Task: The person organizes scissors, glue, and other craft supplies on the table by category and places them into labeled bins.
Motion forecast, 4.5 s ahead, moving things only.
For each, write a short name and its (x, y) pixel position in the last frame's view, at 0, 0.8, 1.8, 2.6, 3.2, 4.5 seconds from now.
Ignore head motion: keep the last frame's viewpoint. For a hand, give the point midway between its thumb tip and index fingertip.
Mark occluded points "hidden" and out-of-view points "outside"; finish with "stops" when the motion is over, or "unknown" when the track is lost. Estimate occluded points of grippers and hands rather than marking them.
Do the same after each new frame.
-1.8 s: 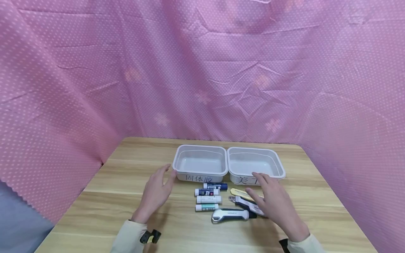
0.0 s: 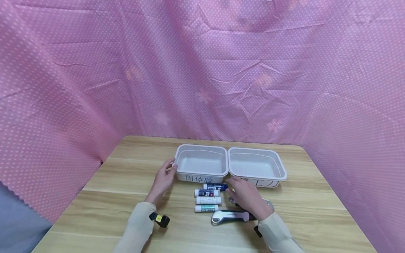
blue glue stick with blue cap: (215, 187) (215, 187) (215, 187) (215, 187) (215, 182) (216, 167)
right hand: (223, 186) (221, 188) (219, 189) (219, 187) (219, 183) (220, 168)

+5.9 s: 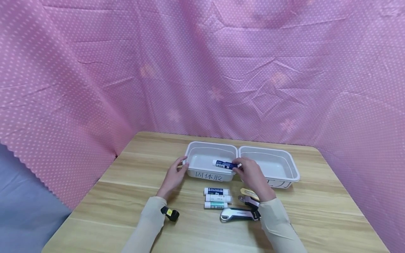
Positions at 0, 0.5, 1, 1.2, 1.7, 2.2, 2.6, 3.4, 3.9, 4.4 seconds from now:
blue glue stick with blue cap: (226, 165) (226, 166) (229, 169) (216, 169) stops
right hand: (230, 166) (230, 167) (230, 167) (231, 167) (226, 169) (218, 177) (214, 183) (216, 187) (216, 189) (217, 190)

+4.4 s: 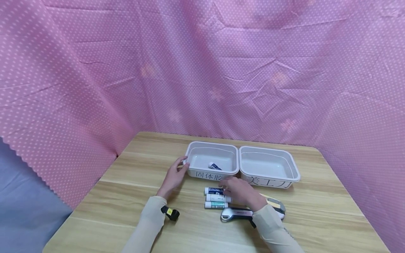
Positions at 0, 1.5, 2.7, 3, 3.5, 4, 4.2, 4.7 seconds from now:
navy-labeled glue stick with white ends: (216, 191) (215, 190) (214, 183) (214, 181) (216, 176) (218, 174) (219, 171) (222, 169)
right hand: (218, 190) (216, 189) (214, 184) (215, 181) (218, 178) (220, 174) (221, 173) (224, 172)

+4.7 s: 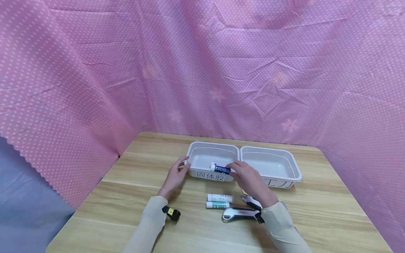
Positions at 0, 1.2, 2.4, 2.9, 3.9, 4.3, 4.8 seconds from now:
right hand: (225, 172) (229, 169) (230, 171) (230, 170) (226, 174) (222, 184) (222, 193)

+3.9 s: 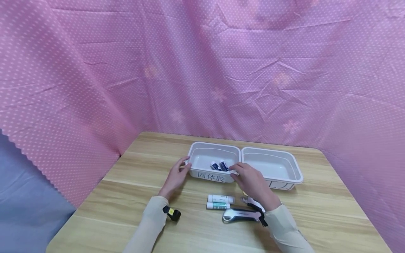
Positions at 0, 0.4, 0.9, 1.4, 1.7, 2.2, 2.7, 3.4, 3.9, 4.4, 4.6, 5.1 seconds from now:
right hand: (226, 173) (222, 183) (221, 192) (223, 196) (223, 197) (224, 198) (224, 198) (227, 200) (225, 198) (225, 198) (226, 199) (225, 192)

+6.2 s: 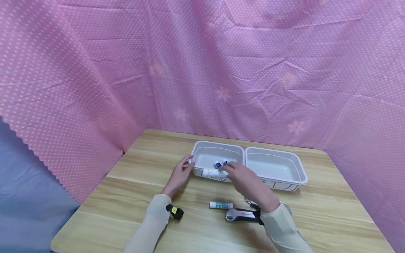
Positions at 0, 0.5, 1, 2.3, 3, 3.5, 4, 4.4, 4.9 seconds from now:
white glue stick: (216, 173) (218, 160) (220, 159) (223, 164) (223, 165) (223, 166) hidden hidden hidden
right hand: (221, 175) (223, 164) (223, 162) (225, 166) (226, 167) (226, 168) (227, 167) (224, 168) (226, 175)

